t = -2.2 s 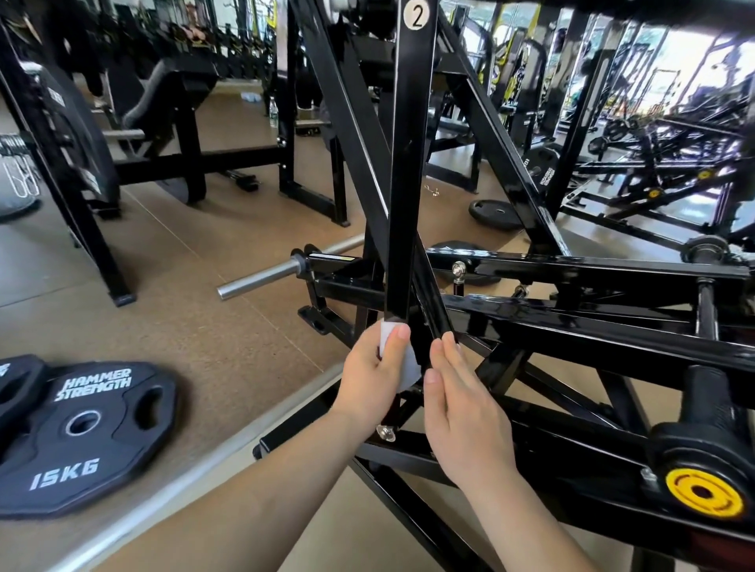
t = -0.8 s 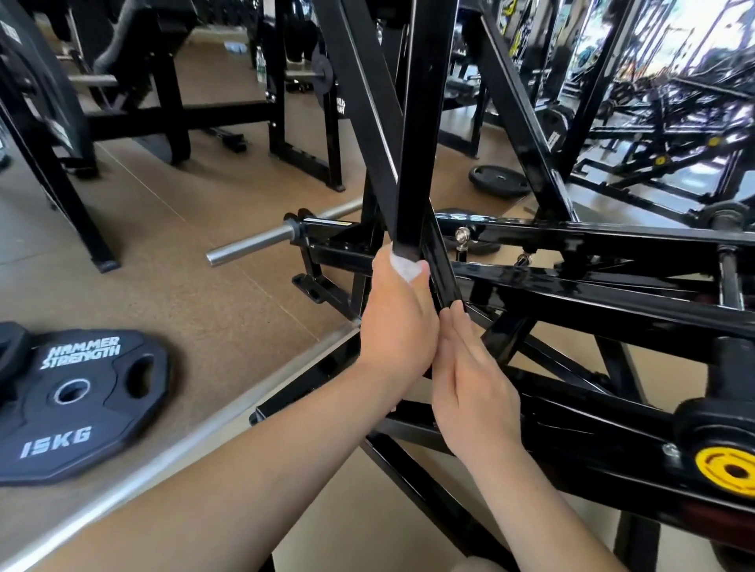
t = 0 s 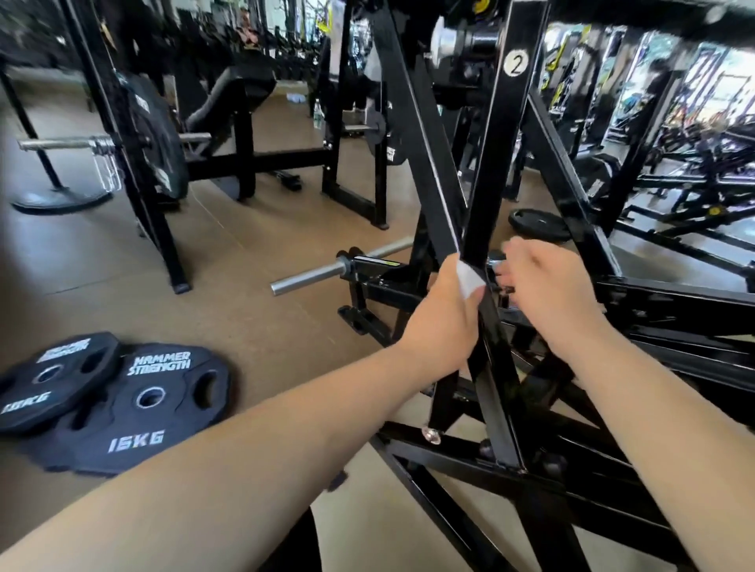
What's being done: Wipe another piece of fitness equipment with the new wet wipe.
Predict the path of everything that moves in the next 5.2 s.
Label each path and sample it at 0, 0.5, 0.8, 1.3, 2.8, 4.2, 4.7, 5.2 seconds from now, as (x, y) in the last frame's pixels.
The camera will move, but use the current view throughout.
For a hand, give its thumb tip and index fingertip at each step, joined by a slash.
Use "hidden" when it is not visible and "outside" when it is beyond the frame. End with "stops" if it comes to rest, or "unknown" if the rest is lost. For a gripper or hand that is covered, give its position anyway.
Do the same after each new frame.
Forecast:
white wet wipe: (468, 280) (479, 218) (505, 101) (475, 246) (467, 448) (453, 460) (402, 436) (390, 431)
left hand: (475, 287)/(458, 257) (500, 225)/(468, 203) (526, 105)/(487, 88) (499, 251)/(478, 235) (462, 443)/(468, 451) (460, 482)/(461, 440) (405, 455)/(407, 423) (386, 444)/(394, 419)
right hand: (516, 241)/(507, 270) (535, 156)/(508, 193) (557, 82)/(518, 123) (521, 150)/(495, 202) (502, 449)/(514, 415) (498, 449)/(521, 415) (406, 492)/(413, 476) (399, 485)/(412, 477)

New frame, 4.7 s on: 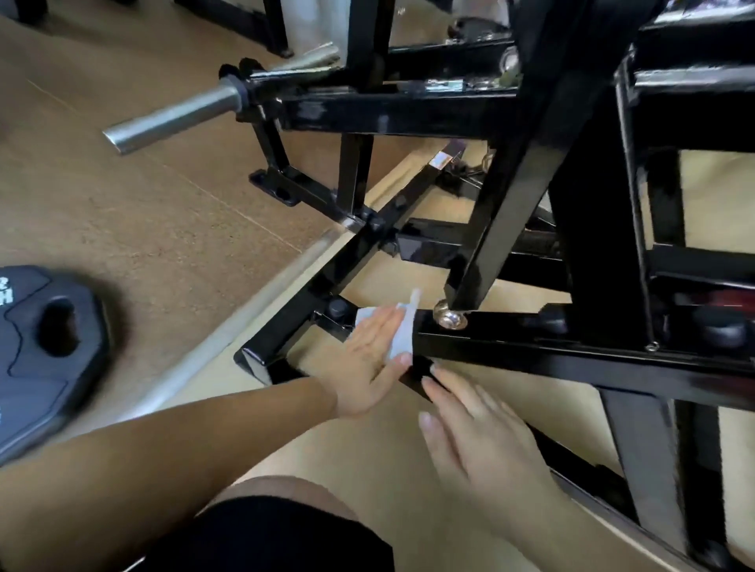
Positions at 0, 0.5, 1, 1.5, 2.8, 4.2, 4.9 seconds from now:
white wet wipe: (392, 328) (370, 324) (339, 341) (339, 301) (418, 389) (522, 440) (520, 438)
left hand: (403, 352)/(394, 308) (368, 342)/(372, 306) (329, 326)/(352, 320) (335, 304)/(341, 284) (416, 407)/(419, 370) (412, 420)/(430, 407) (424, 410)/(416, 400)
right hand: (430, 413)/(428, 382) (398, 388)/(409, 371) (360, 380)/(359, 384) (352, 332)/(385, 316) (416, 379)/(405, 384) (526, 446)/(540, 421) (516, 446)/(534, 421)

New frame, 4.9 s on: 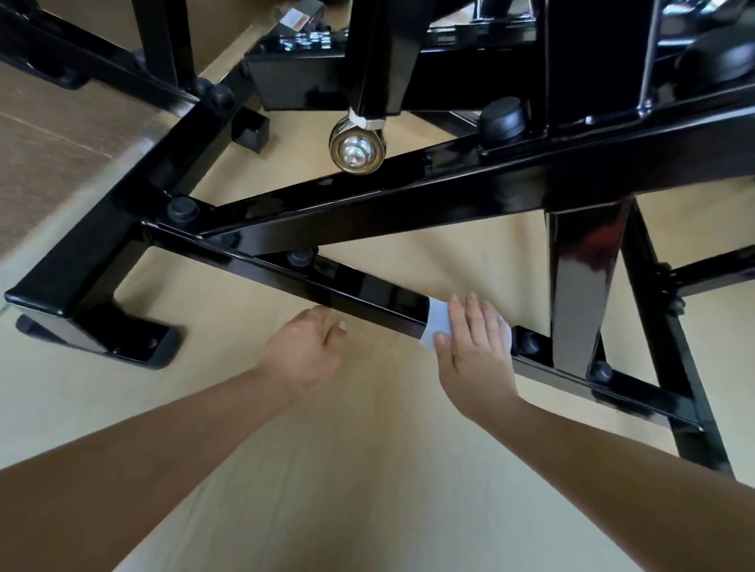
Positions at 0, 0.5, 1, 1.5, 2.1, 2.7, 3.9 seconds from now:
white wet wipe: (446, 323) (438, 321) (392, 311) (368, 290) (375, 284) (392, 305) (342, 289)
left hand: (339, 322)/(326, 315) (311, 395)/(315, 351) (312, 398)/(315, 350) stops
right hand: (446, 331)/(455, 302) (423, 337)/(436, 302) (365, 352)/(370, 306) (366, 325)/(364, 283) (369, 309)/(376, 272) (384, 335)/(399, 281) (343, 301)/(367, 262)

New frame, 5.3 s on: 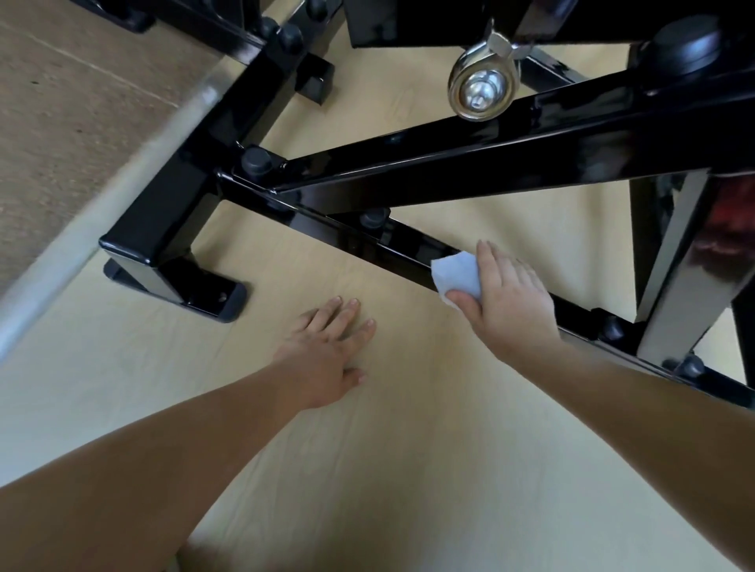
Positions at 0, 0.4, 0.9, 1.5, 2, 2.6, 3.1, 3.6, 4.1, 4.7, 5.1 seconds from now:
white wet wipe: (457, 276) (433, 269) (394, 276) (244, 251) (146, 226) (182, 206) (181, 190) (177, 227) (165, 232) (147, 238) (111, 267)
left hand: (368, 366)/(375, 314) (351, 347)/(363, 307) (378, 273)/(391, 308) (206, 255)/(200, 278) (69, 211)/(61, 177) (187, 243)/(158, 174) (186, 212)/(161, 158) (158, 188)/(149, 157) (153, 186)/(181, 188) (115, 208)/(156, 231) (68, 255)/(98, 238)
right hand: (455, 287)/(489, 249) (437, 276)/(456, 239) (391, 295)/(395, 255) (260, 295)/(273, 224) (208, 250)/(170, 199) (224, 194)/(235, 160) (210, 182)/(236, 162) (170, 182)/(192, 150) (175, 160)/(190, 147) (173, 165)/(194, 148) (123, 174)/(157, 148)

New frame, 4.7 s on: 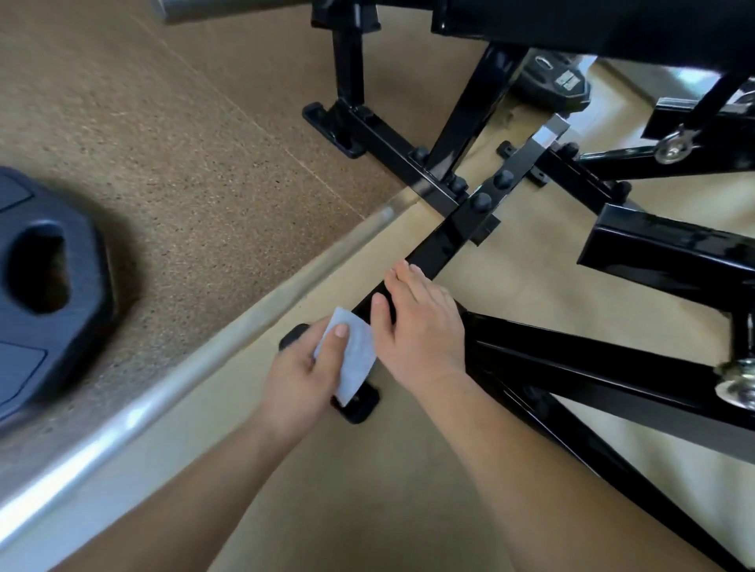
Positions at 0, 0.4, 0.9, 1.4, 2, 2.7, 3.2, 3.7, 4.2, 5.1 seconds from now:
white wet wipe: (349, 353) (306, 361) (304, 359) (300, 382) (303, 410) (396, 384) (358, 409) (353, 406) (358, 402) (313, 443)
left hand: (341, 326)/(353, 346) (289, 348)/(298, 327) (300, 353)/(312, 317) (317, 399)/(305, 341) (293, 434)/(304, 388) (322, 431)/(327, 386) (288, 421)/(298, 374) (297, 429)/(284, 382) (298, 428)/(287, 379) (291, 390)/(287, 429)
right hand: (384, 296)/(393, 278) (350, 297)/(368, 273) (346, 303)/(361, 275) (349, 305)/(360, 274) (377, 365)/(384, 326) (418, 381)/(406, 365) (346, 406)/(349, 384) (314, 441)/(345, 390) (323, 434)/(348, 389) (338, 449)/(321, 422)

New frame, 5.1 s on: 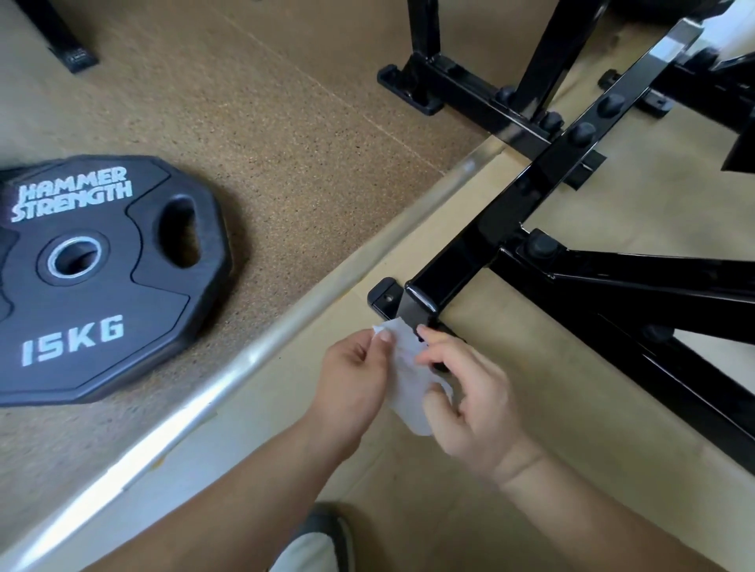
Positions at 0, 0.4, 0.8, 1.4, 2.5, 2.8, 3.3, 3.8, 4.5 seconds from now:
white wet wipe: (409, 377) (410, 315) (409, 325) (401, 303) (473, 220) (484, 207) (488, 198) (543, 141) (536, 154)
left hand: (385, 330)/(383, 366) (443, 300)/(418, 290) (461, 279)/(408, 279) (469, 276)/(386, 267) (420, 215)/(447, 183) (426, 205)/(441, 156) (410, 183)/(420, 147) (471, 186)/(467, 165) (455, 185)/(454, 152)
right hand: (434, 382)/(416, 357) (449, 306)/(441, 270) (472, 298)/(445, 269) (488, 279)/(474, 249) (471, 235)/(501, 250) (488, 221)/(511, 189) (491, 180)/(512, 171) (524, 152)/(565, 136) (512, 164)/(554, 142)

